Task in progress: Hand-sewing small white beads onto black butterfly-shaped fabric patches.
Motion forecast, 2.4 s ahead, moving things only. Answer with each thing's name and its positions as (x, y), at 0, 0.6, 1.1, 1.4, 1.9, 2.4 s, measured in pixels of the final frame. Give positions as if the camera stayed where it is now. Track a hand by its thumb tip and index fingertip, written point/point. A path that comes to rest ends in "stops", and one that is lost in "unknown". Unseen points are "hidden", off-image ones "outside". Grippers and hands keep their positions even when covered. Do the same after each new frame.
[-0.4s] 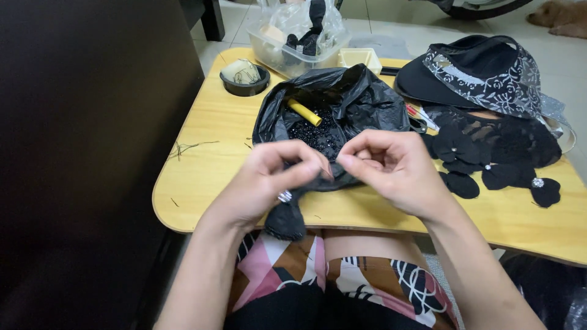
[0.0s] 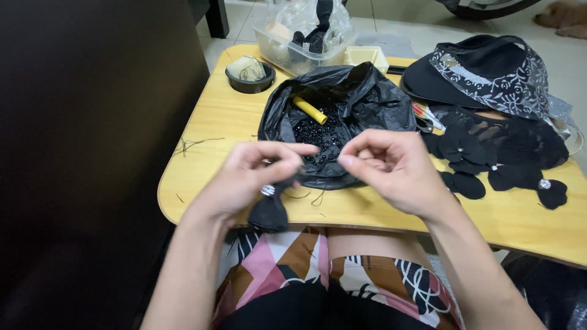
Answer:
black butterfly fabric patch with rhinestone: (271, 200) (285, 197) (241, 181) (217, 176) (184, 182) (273, 213)
sewing needle with black thread: (336, 160) (332, 160) (335, 153) (341, 153) (371, 131) hidden
left hand: (300, 164)/(302, 173) (309, 160)/(313, 166) (252, 136)/(259, 140) (224, 132)/(233, 133) (197, 138)/(203, 138) (317, 189)/(316, 184)
right hand: (340, 162)/(340, 164) (337, 159)/(338, 163) (341, 153)/(335, 151) (348, 154)/(343, 152) (377, 133)/(371, 130) (293, 156)/(279, 170)

